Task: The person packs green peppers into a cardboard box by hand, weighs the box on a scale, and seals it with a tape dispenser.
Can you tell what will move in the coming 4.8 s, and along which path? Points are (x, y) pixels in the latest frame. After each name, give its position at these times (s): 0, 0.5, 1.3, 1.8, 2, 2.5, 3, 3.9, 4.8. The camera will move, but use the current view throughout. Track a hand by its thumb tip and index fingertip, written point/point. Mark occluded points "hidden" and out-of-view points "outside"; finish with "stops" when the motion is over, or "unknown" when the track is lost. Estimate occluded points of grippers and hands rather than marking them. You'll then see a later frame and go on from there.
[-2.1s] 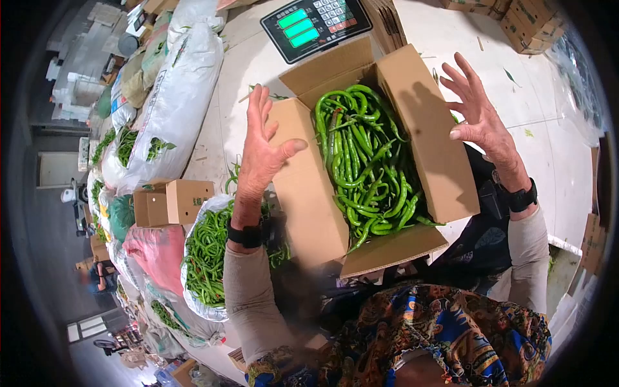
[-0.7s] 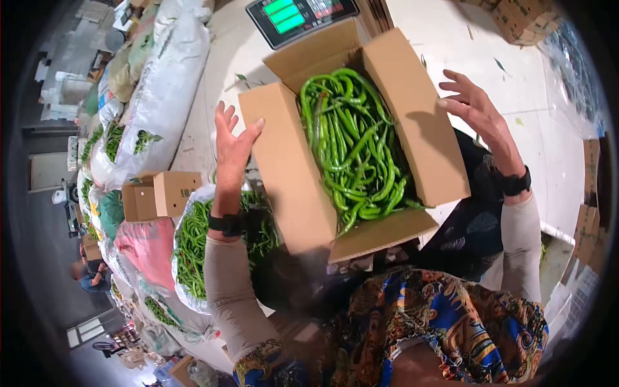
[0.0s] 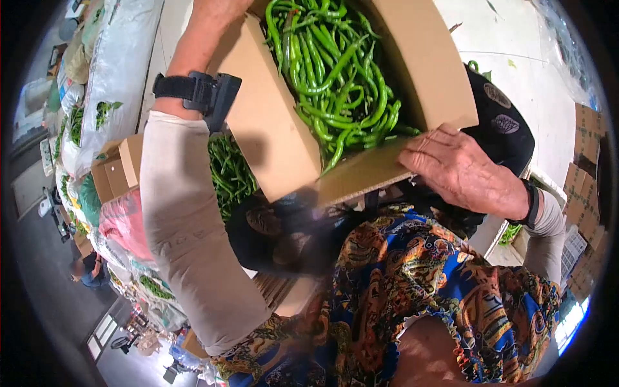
brown cardboard box: (339, 82) (333, 78) (333, 78) (333, 78) (333, 78) (336, 63) (330, 60) (334, 77) (342, 76)
left hand: outside (342, 99)/(331, 78) (308, 110)/(307, 100) (304, 103)/(310, 89) (303, 97)/(306, 87) (296, 86)/(294, 77) outside (304, 47)/(295, 12) (324, 106)/(331, 99)
right hand: (420, 198)/(404, 159) (414, 133)/(405, 121) (401, 131)/(395, 121) (388, 127)/(376, 112) (395, 154)/(379, 130) (395, 152)/(388, 141) (376, 151)/(359, 121) (384, 168)/(372, 138) (415, 169)/(406, 147)

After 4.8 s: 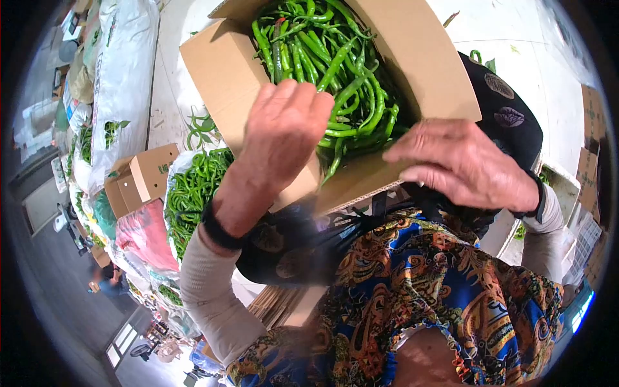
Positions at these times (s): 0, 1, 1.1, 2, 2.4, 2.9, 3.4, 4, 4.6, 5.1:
brown cardboard box: (327, 85) (324, 71) stops
small bunch of green peppers: hidden (329, 69) (332, 63) (335, 42) (330, 9) outside hidden hidden (583, 114) hidden
long hooked green pepper: hidden hidden hidden hidden (304, 70) (123, 105) (119, 132) (234, 76) hidden hidden
left hand: (314, 117)/(320, 110) (288, 41)/(298, 29) (252, 35)/(264, 25) (305, 61)/(305, 50) (316, 89)/(310, 73) (133, 111)/(132, 94) (138, 125)/(132, 102) (264, 82)/(262, 62) (395, 107)/(404, 77) (293, 60)/(287, 42)
right hand: (406, 178)/(397, 155) (322, 75)/(308, 61) (330, 64)/(311, 54) (357, 61)/(332, 59) (372, 31)/(346, 35) outside (386, 145)/(372, 135) (380, 102)/(371, 88) (588, 131)/(582, 115) (546, 161)/(546, 146)

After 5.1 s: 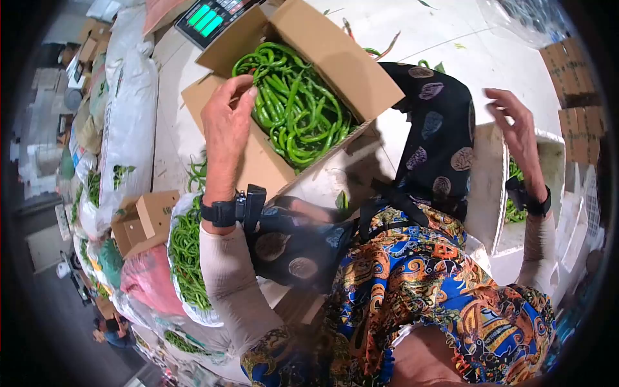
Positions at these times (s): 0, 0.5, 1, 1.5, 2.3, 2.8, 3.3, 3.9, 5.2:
brown cardboard box: (290, 104) (291, 103) (290, 105) (294, 103) (294, 105) (285, 110) (281, 110) (275, 113) (297, 97)
left hand: (252, 91)/(249, 80) (235, 99)/(234, 91) (215, 71)/(204, 53) (273, 93)/(243, 55) (293, 142)/(277, 78) (295, 144)/(277, 84) (282, 125)/(265, 79) (212, 95)/(196, 88) (279, 76)/(256, 56)
right hand: (494, 114)/(489, 101) (356, 163)/(330, 146) (338, 152)/(315, 133) (335, 152)/(314, 134) (352, 122)/(339, 91) (335, 73)/(331, 66) (300, 109)/(298, 60) (300, 100)/(306, 52) (338, 111)/(350, 77)

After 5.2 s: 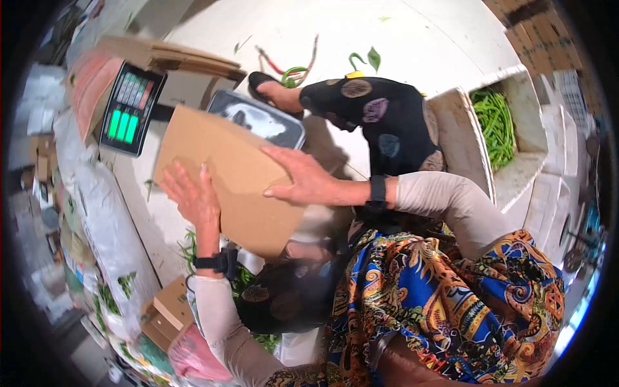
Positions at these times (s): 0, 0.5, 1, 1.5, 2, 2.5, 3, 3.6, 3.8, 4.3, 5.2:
brown cardboard box: (232, 179) (231, 179) (224, 182) (233, 186) (225, 204) (242, 187) (244, 181) stops
yellow tape dispenser: (355, 75) (355, 75) (355, 75) (363, 99) (368, 107) (354, 108) (167, 153) (162, 237) (158, 238) (164, 238) (196, 194)
left hand: (206, 169)/(176, 160) (196, 166)/(173, 159) (192, 172)/(169, 163) (179, 171)/(156, 159) (167, 175)/(144, 167) (185, 149)/(162, 139) (181, 147)/(160, 140) (175, 154)/(155, 147) (143, 209)/(145, 194) (178, 226)/(178, 215) (192, 269)/(196, 265)
right hand: (270, 194)/(268, 148) (437, 85)/(423, 76) (400, 112)/(401, 114) (368, 97)/(350, 89) (380, 112)/(368, 106) (372, 107)/(374, 98) (235, 153)/(221, 94) (216, 212)/(191, 179) (215, 219)/(190, 180) (217, 217)/(190, 183) (249, 161)/(214, 146)

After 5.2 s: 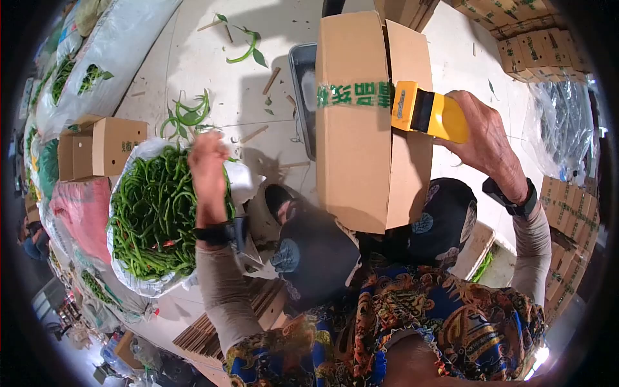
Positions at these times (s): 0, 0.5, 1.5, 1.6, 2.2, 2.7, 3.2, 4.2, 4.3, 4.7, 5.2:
yellow tape dispenser: (427, 112) (437, 126) (397, 115) (393, 118) (388, 122) (392, 125) (393, 124) (394, 123) (394, 124) (404, 122) (456, 136)
left hand: (204, 135)/(211, 135) (326, 89)/(323, 93) (262, 104)/(256, 108) (268, 105)/(261, 108) (316, 117)/(311, 112) (311, 97)/(310, 82) (375, 40)/(363, 7) (391, 47)/(387, 25) (391, 43)/(386, 28) (387, 37)/(382, 29) (388, 37)/(382, 28)
right hand: (448, 139)/(455, 106) (449, 150)/(458, 112) (425, 135)/(424, 95) (422, 136)/(420, 98) (417, 134)/(414, 98) (425, 145)/(420, 99) (423, 146)/(423, 101) (418, 142)/(427, 106) (421, 141)/(428, 103) (434, 135)/(437, 101) (471, 152)/(477, 125)

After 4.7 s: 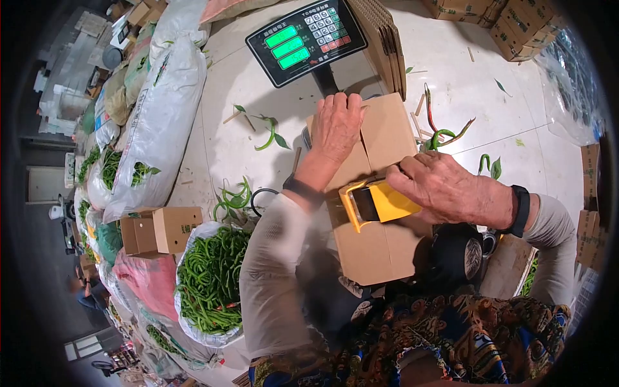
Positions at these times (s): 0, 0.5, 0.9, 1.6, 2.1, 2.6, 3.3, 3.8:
brown cardboard box: (370, 189) (372, 189) (373, 191) (386, 193) (359, 187) (353, 186) (348, 187) (376, 187)
yellow tape dispenser: (378, 202) (450, 182) (446, 180) (458, 188) (337, 186) (398, 180) (424, 183) (451, 180)
left hand: (363, 112)/(354, 107) (362, 111)/(353, 107) (363, 118)/(354, 107) (341, 176)/(356, 178) (299, 170)/(319, 167) (300, 167)/(304, 166) (299, 165)/(318, 167) (323, 166)/(342, 166)
right hand: (412, 201)/(402, 175) (470, 190)/(468, 164) (457, 190)/(460, 164) (463, 194)/(463, 168) (367, 188)/(364, 167) (418, 194)/(415, 157) (429, 193)/(435, 170) (464, 190)/(464, 165)

